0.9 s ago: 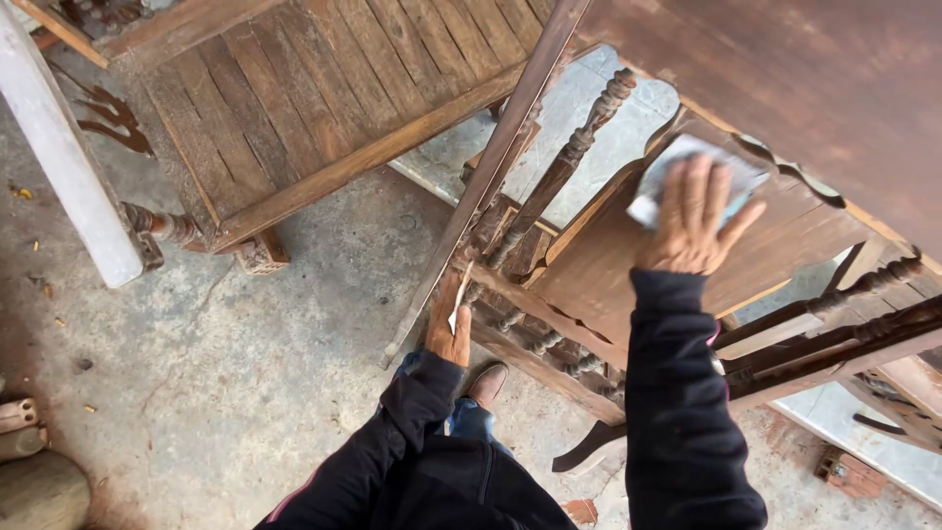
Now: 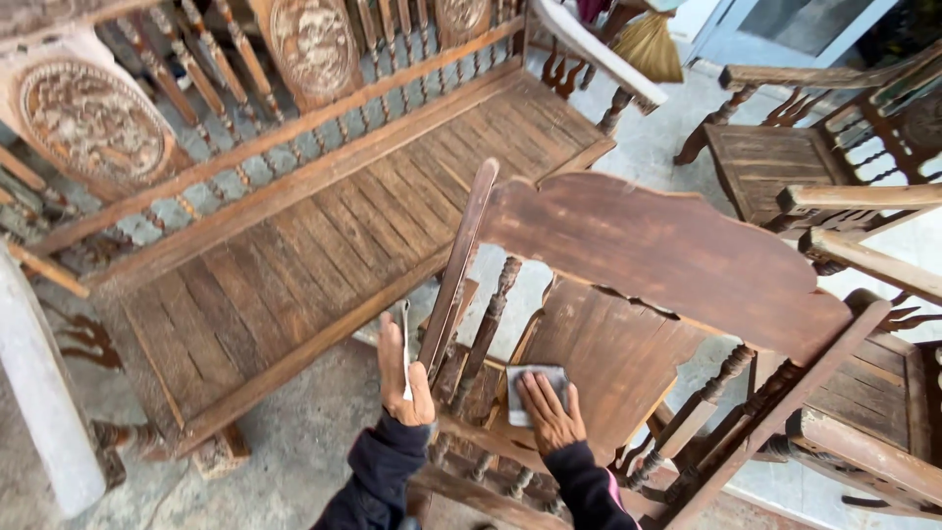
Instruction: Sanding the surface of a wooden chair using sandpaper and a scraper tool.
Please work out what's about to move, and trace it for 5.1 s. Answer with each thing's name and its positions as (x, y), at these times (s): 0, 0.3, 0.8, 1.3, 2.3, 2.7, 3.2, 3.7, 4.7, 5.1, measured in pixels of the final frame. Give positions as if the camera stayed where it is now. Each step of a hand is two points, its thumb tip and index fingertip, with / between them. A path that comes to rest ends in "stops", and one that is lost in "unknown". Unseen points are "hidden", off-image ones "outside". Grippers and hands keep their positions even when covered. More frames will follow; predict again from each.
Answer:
grey-white sandpaper sheet: (536, 393) (757, 343) (604, 296) (532, 270) (662, 243) (730, 271) (555, 242) (537, 284) (641, 321) (761, 345)
white and teal folded sandpaper: (405, 350) (412, 243) (451, 257) (460, 256) (456, 256) (456, 260) (460, 260) (449, 259) (447, 261) (440, 267)
left hand: (413, 366)/(393, 329) (424, 264)/(407, 231) (467, 256)/(438, 229) (475, 260)/(448, 230) (465, 261)/(438, 231) (466, 264)/(441, 234) (465, 269)/(444, 234) (464, 260)/(436, 229) (460, 259)/(432, 233) (459, 268)/(430, 242)
right hand: (546, 403)/(533, 373) (721, 358)/(749, 330) (596, 317)/(596, 282) (543, 293)/(538, 255) (628, 257)/(655, 227) (682, 295)/(707, 254) (551, 280)/(544, 235) (534, 310)/(531, 268) (621, 344)/(641, 309) (718, 355)/(752, 320)

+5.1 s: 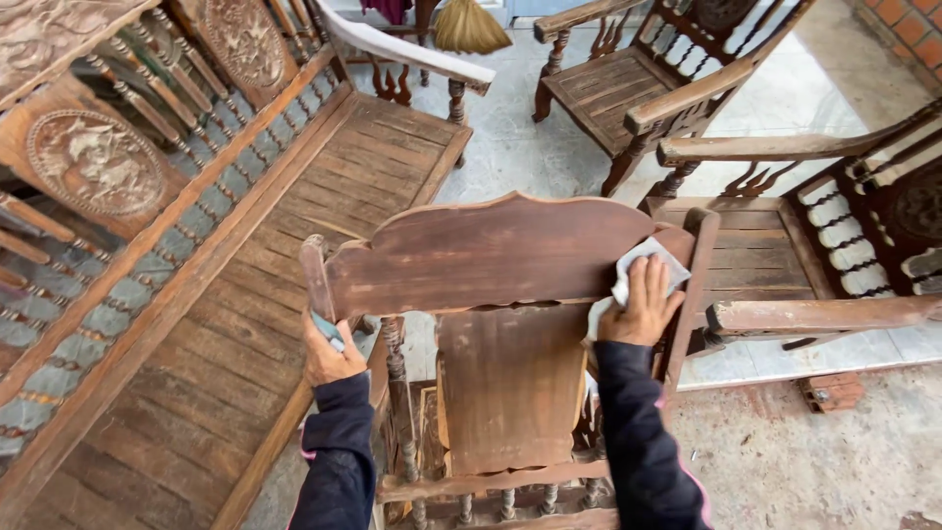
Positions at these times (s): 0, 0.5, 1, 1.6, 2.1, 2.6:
grey-white sandpaper sheet: (642, 280) (597, 246) (723, 262) (717, 268) (713, 271) (709, 270)
white and teal folded sandpaper: (327, 330) (319, 303) (568, 275) (629, 269) (639, 253) (600, 229)
left hand: (346, 322)/(305, 310) (335, 319)/(307, 297) (574, 305)/(584, 262) (607, 298)/(634, 262) (627, 285)/(653, 242) (606, 261)/(613, 215)
right hand: (612, 302)/(625, 260) (592, 278)/(585, 239) (709, 274)/(722, 252) (711, 268)/(730, 249) (707, 268)/(727, 250) (703, 266)/(726, 250)

